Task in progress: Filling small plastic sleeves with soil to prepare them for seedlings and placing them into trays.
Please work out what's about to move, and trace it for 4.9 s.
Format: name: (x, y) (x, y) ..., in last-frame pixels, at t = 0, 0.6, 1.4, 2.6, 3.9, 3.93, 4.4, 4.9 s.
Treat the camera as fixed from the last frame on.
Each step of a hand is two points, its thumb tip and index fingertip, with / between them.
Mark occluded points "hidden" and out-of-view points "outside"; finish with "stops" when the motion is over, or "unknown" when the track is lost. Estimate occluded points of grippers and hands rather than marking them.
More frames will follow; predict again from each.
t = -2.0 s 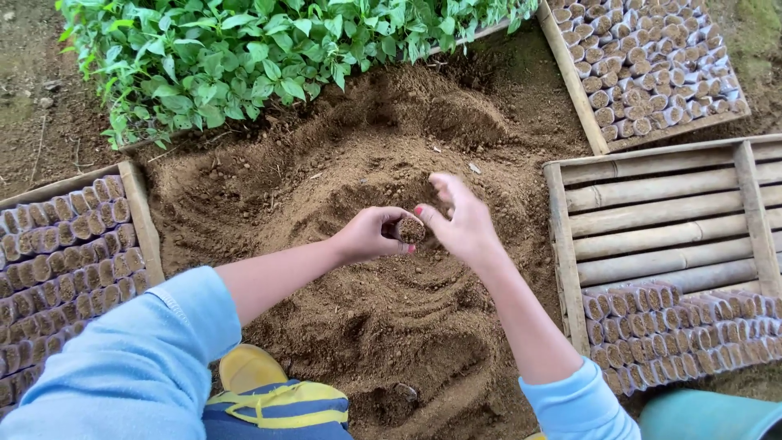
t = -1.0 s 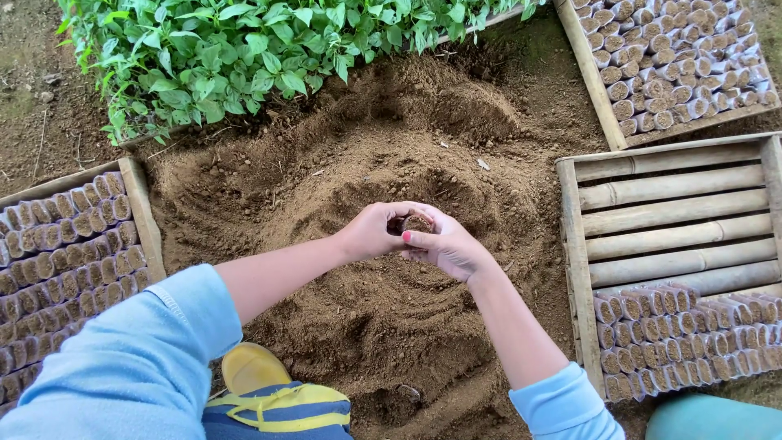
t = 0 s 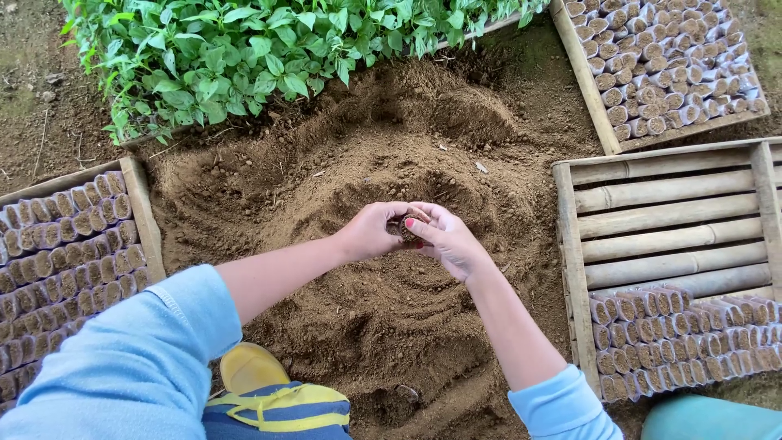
left hand: (421, 247)/(427, 222) (417, 248)/(430, 216) (436, 249)/(439, 208) (428, 246)/(431, 191) (418, 249)/(422, 190) (420, 248)/(423, 191) (429, 249)/(429, 191) (430, 250)/(435, 190)
right hand: (404, 222)/(409, 207) (421, 217)/(412, 205) (418, 230)/(429, 201) (414, 221)/(417, 199) (446, 192)/(463, 167) (439, 198)/(454, 176) (426, 213)/(422, 202) (417, 222)/(413, 204)

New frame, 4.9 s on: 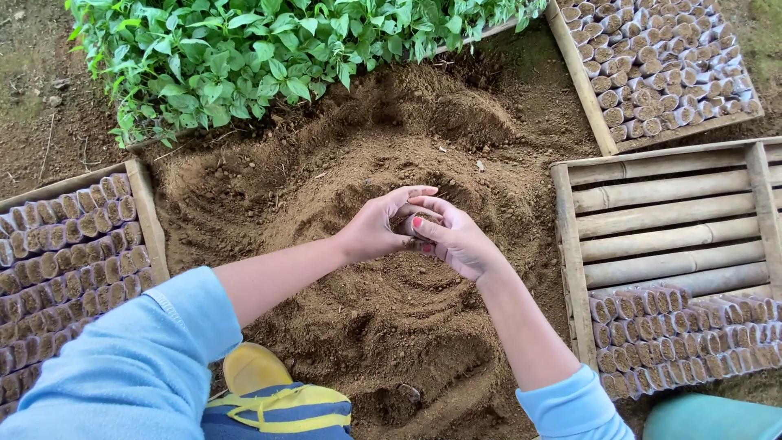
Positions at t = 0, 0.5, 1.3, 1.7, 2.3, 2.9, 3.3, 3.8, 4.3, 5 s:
left hand: (431, 248)/(435, 190) (391, 231)/(426, 203) (425, 242)/(427, 221) (426, 237)/(430, 216) (426, 251)/(421, 239) (427, 241)/(432, 222) (432, 245)/(437, 222) (436, 249)/(438, 218) (428, 252)/(435, 219) (433, 255)/(442, 222)

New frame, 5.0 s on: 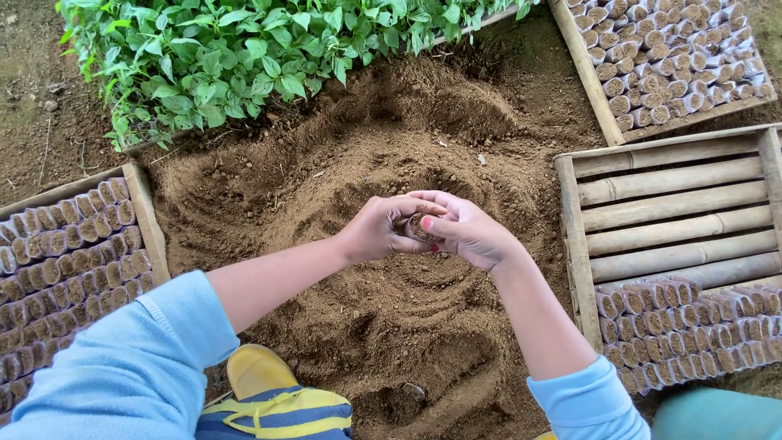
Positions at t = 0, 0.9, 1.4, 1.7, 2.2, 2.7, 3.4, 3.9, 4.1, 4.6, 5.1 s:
soil-filled plastic sleeve: (423, 226) (422, 224) (425, 221) (427, 221) (434, 210) (431, 214) (427, 221) (426, 223) (421, 224) (419, 225) (415, 227)
left hand: (433, 254)/(441, 221) (440, 250)/(448, 207) (437, 250)/(445, 207) (436, 248)/(446, 209) (431, 222)/(445, 174) (440, 247)/(456, 190) (434, 245)/(457, 193) (427, 253)/(437, 222) (423, 255)/(429, 225) (430, 249)/(434, 223) (424, 254)/(433, 225)
right hand: (420, 222)/(412, 200) (410, 217)/(404, 203) (413, 211)/(413, 192) (414, 208)/(416, 189) (453, 224)/(449, 191) (450, 222)/(447, 221) (444, 233)/(448, 220) (434, 249)/(427, 211) (436, 260)/(424, 221) (431, 261)/(416, 216) (434, 265)/(418, 217)

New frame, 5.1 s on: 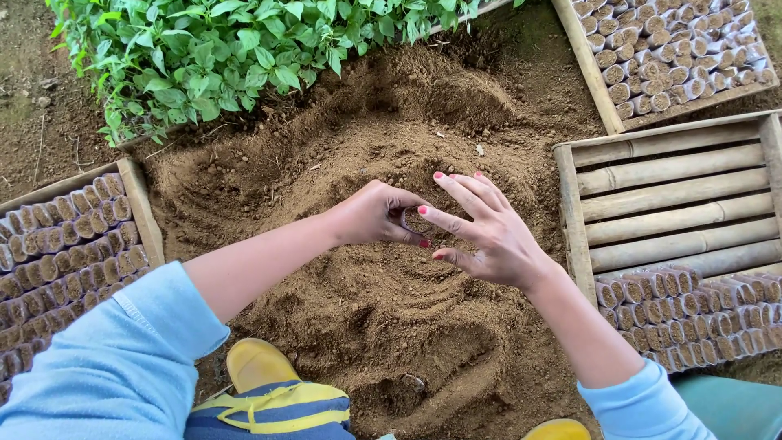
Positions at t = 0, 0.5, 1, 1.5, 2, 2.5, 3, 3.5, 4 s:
soil-filled plastic sleeve: (414, 220) (419, 218) (419, 219) (417, 219) (418, 222) (415, 228) (420, 226) (434, 228) (450, 224)
left hand: (423, 246)/(432, 218) (429, 244)/(437, 215) (428, 247)/(436, 215) (426, 243)/(438, 216) (430, 249)/(435, 226) (433, 262)/(449, 230) (443, 254)/(460, 214) (456, 256)/(485, 220) (473, 256)/(507, 187)
right hand: (433, 257)/(417, 210) (427, 263)/(412, 216) (441, 227)/(448, 177) (412, 222)/(404, 202) (418, 225)/(410, 206) (419, 224)/(410, 203) (418, 224)/(410, 203) (422, 227)/(423, 173) (440, 220)/(433, 195)

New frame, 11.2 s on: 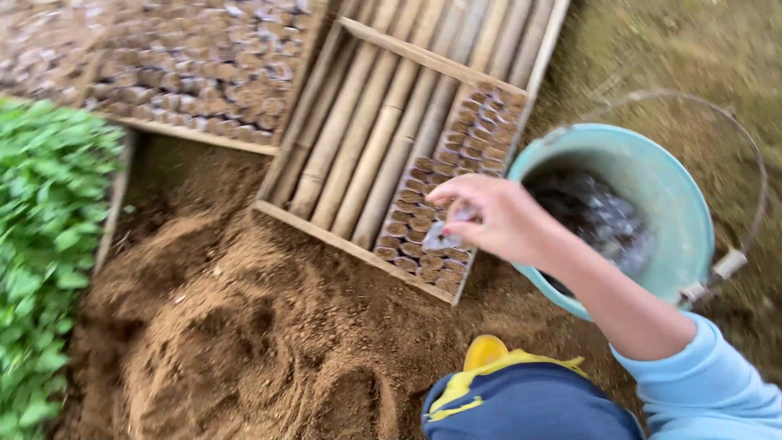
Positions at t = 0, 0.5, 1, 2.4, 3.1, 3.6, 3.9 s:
empty clear plastic sleeve: (437, 238) (253, 347) (250, 366) (206, 396) (212, 400) (246, 377) (238, 382)
empty clear plastic sleeve: (461, 216) (256, 328) (266, 334) (230, 381) (235, 384) hidden hidden
right hand: (449, 230)/(431, 203) (262, 333)/(240, 331) (271, 333)/(261, 331) (223, 387)/(211, 395) (274, 405)/(261, 402) (208, 399)/(205, 387) (222, 402)/(208, 389)

